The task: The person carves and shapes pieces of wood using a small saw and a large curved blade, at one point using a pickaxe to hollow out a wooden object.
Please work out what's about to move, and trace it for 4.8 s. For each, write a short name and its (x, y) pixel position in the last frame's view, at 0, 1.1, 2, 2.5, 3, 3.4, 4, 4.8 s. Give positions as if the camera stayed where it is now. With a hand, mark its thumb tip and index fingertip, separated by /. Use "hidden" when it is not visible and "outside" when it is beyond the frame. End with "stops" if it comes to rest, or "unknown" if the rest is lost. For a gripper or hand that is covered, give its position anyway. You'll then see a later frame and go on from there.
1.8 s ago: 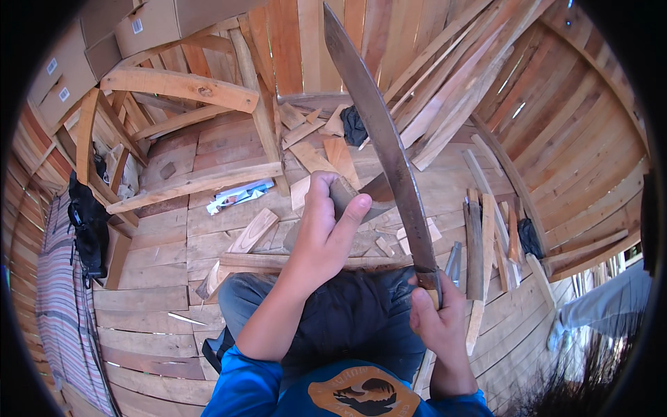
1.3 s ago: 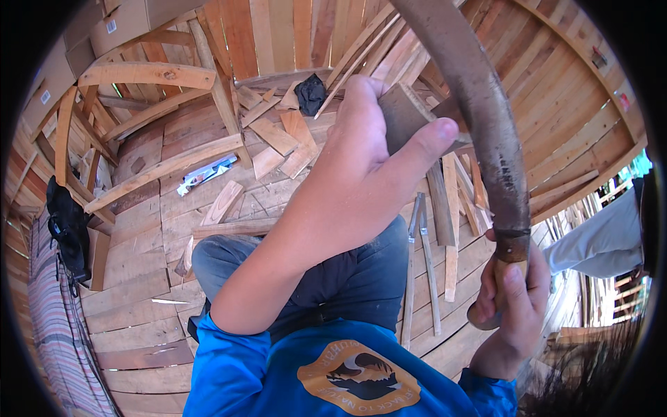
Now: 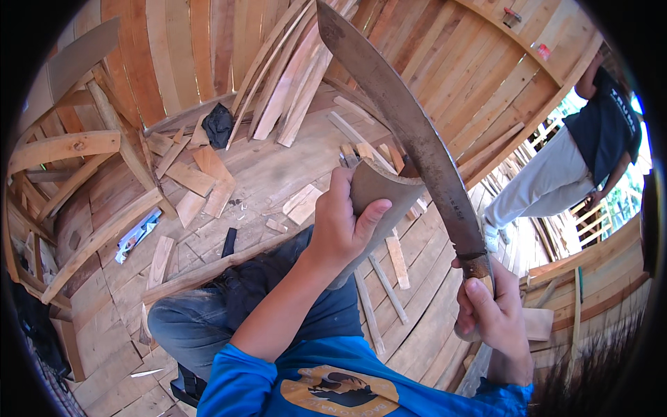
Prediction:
large curved machete with wooden handle: (436, 167) (571, 139) (583, 144) (477, 154) (451, 155) (451, 156) (456, 152) (477, 165)
split half-tube of bamboo: (370, 214) (390, 208) (390, 206) (383, 202) (388, 202) (386, 204) (390, 195) (394, 192)
left hand: (389, 200)/(363, 181) (386, 207)/(379, 189) (385, 196)/(382, 185) (378, 189)/(378, 178) (385, 191)/(378, 191) (384, 188)/(381, 185) (393, 186)/(384, 188) (391, 178)/(393, 171)
right hand: (469, 278)/(455, 264) (547, 261)/(520, 242) (562, 259)/(531, 254) (518, 246)/(487, 260) (484, 246)/(473, 259) (488, 239)/(465, 259) (500, 235)/(491, 255) (503, 241)/(486, 256)

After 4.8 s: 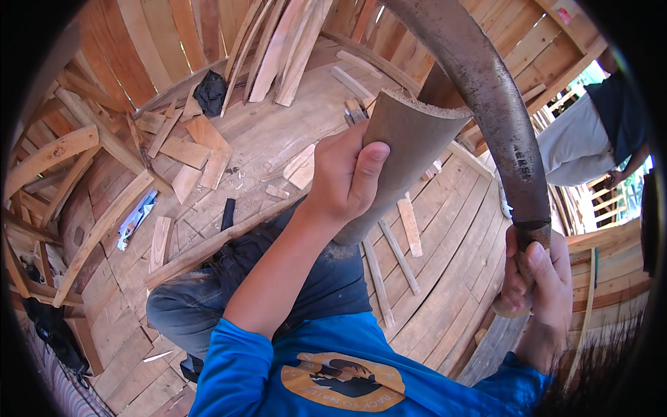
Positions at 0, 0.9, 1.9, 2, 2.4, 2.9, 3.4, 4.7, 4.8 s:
large curved machete with wooden handle: (509, 130) hidden (478, 82) (479, 84) (510, 84) (595, 96) (466, 78) (446, 81) (444, 78)
split half-tube of bamboo: (396, 162) (389, 135) (392, 138) (394, 138) (398, 131) (394, 128) (383, 123) (413, 104) (413, 104)
left hand: (390, 145)/(395, 132) (384, 116)/(382, 118) (397, 111)/(386, 114) (396, 112)/(384, 116) (396, 112)/(386, 116) (393, 109)/(381, 117) (377, 105)/(369, 120) outside (337, 36)/outside
right hand: (538, 240)/(512, 251) (632, 247)/(600, 238) (522, 208)/(490, 222) (528, 209)/(494, 221) (492, 199)/(463, 190) (573, 203)/(538, 206) (496, 178)/(477, 204) (489, 164)/(490, 177) (487, 164)/(490, 177)

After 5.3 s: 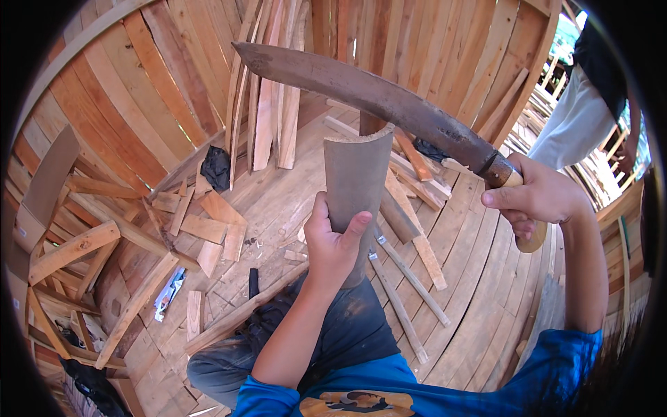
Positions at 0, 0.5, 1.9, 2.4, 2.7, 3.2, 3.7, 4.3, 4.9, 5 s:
large curved machete with wooden handle: (419, 118) (447, 76) (505, 157) (451, 50) (368, 168) (344, 191) (381, 184) (551, 82) (274, 209) (266, 232)
split half-tube of bamboo: (354, 198) (364, 162) (366, 211) (189, 205) (198, 246) (232, 268) (257, 258) (418, 219) (355, 258) (356, 263)
left hand: (365, 207)/(348, 201) (367, 187)/(348, 187) (354, 221)/(338, 185) (111, 232)/(124, 195) (100, 295)/(106, 251) (148, 292)/(158, 269) (174, 294)/(186, 266) (329, 266)/(382, 263) (363, 249)/(336, 215) (375, 245)/(353, 206)
right hand: (479, 198)/(498, 206) (534, 139)/(524, 179) (542, 229)/(529, 207) (458, 104)/(458, 106) (368, 250)/(376, 252) (322, 280)/(333, 260) (349, 253)/(364, 238) (532, 169)/(547, 154) (376, 221)/(371, 199) (368, 235)/(360, 211)

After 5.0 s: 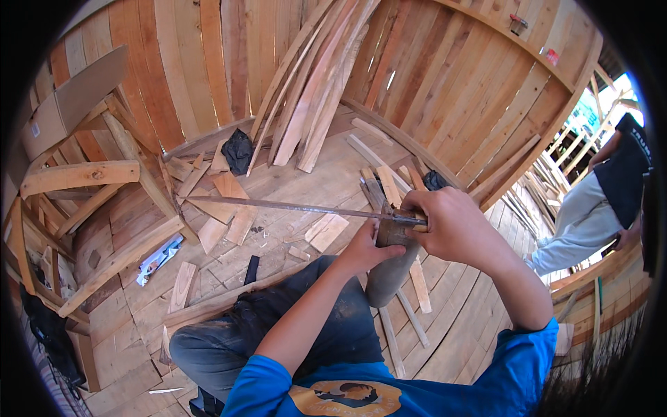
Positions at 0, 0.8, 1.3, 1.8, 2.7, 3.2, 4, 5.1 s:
large curved machete with wooden handle: (328, 211) (422, 135) (419, 148) (414, 140) (416, 137) (418, 129) (426, 143) (428, 141)
split half-tube of bamboo: (391, 259) (357, 209) (369, 213) (365, 205) (369, 204) (369, 197) (377, 200) (378, 196)
left hand: (404, 249)/(387, 214) (370, 207)/(337, 162) (382, 208)/(356, 172) (375, 199)/(352, 168) (382, 198)/(363, 181) (384, 192)/(362, 179) (388, 197)/(369, 185) (391, 185)/(369, 176)
right hand: (418, 232)/(415, 212) (474, 236)/(477, 228) (472, 229)/(468, 236) (460, 211)/(454, 235) (466, 209)/(472, 232) (468, 201)/(468, 223) (466, 216)/(475, 237) (456, 210)/(465, 210)

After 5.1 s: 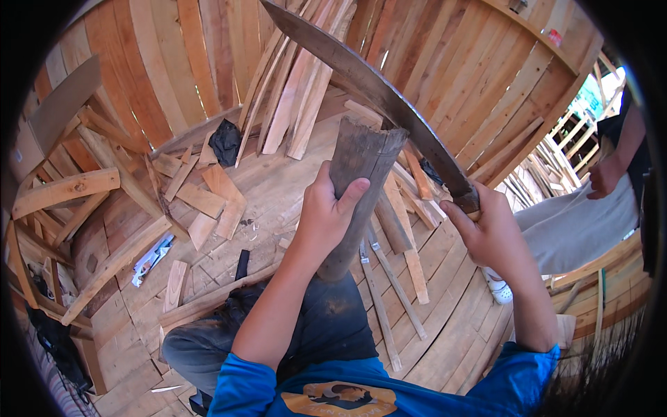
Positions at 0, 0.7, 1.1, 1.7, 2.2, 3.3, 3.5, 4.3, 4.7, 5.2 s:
large curved machete with wooden handle: (413, 125) (398, 118) (409, 126) (403, 116) (526, 107) (401, 126) (412, 131) (407, 125) (418, 132) (425, 141)
left hand: (368, 178)/(348, 166) (358, 170)/(343, 159) (356, 179)/(342, 160) (360, 171)/(340, 156) (364, 177)/(345, 165) (347, 176)/(341, 162) (354, 179)/(346, 164) (357, 177)/(346, 167) (351, 175)/(350, 161) (359, 176)/(356, 165)
right hand: (446, 206)/(458, 205) (440, 195)/(451, 181) (434, 215)/(450, 220) (432, 192)/(446, 197) (534, 166)/(514, 193) (422, 213)/(433, 207) (438, 235)/(449, 233) (426, 205)/(447, 219) (425, 226)/(438, 243) (436, 228)/(445, 239)

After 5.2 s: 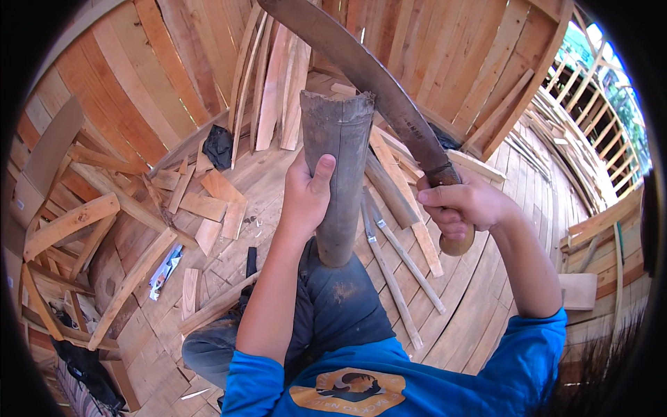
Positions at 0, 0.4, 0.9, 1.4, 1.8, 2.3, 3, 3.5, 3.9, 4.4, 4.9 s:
large curved machete with wooden handle: (392, 104) (399, 113) (374, 117) (517, 64) (404, 111) (407, 89) (413, 111) (401, 115) (409, 113) (448, 149) (485, 156)
split half-tube of bamboo: (337, 172) (342, 173) (323, 172) (323, 173) (338, 177) (337, 170) (346, 172) (343, 176) (348, 173) (370, 171) (391, 170)
left hand: (329, 154)/(333, 144) (331, 160)/(338, 150) (296, 152)/(316, 149) (296, 155)/(315, 150) (320, 164)/(332, 154) (312, 156)/(328, 151) (347, 162)/(338, 151) (350, 171)/(337, 160) (352, 174)/(340, 167) (377, 187)/(354, 186) (386, 188)/(369, 187)
right hand: (420, 195)/(433, 205) (424, 210)/(432, 216) (402, 210)/(413, 228) (492, 153)/(465, 202) (430, 196)/(448, 217) (444, 182)/(423, 182) (465, 203)/(444, 224) (439, 206)/(420, 227) (438, 209)/(414, 230) (468, 234)/(459, 257) (515, 219)/(512, 257)

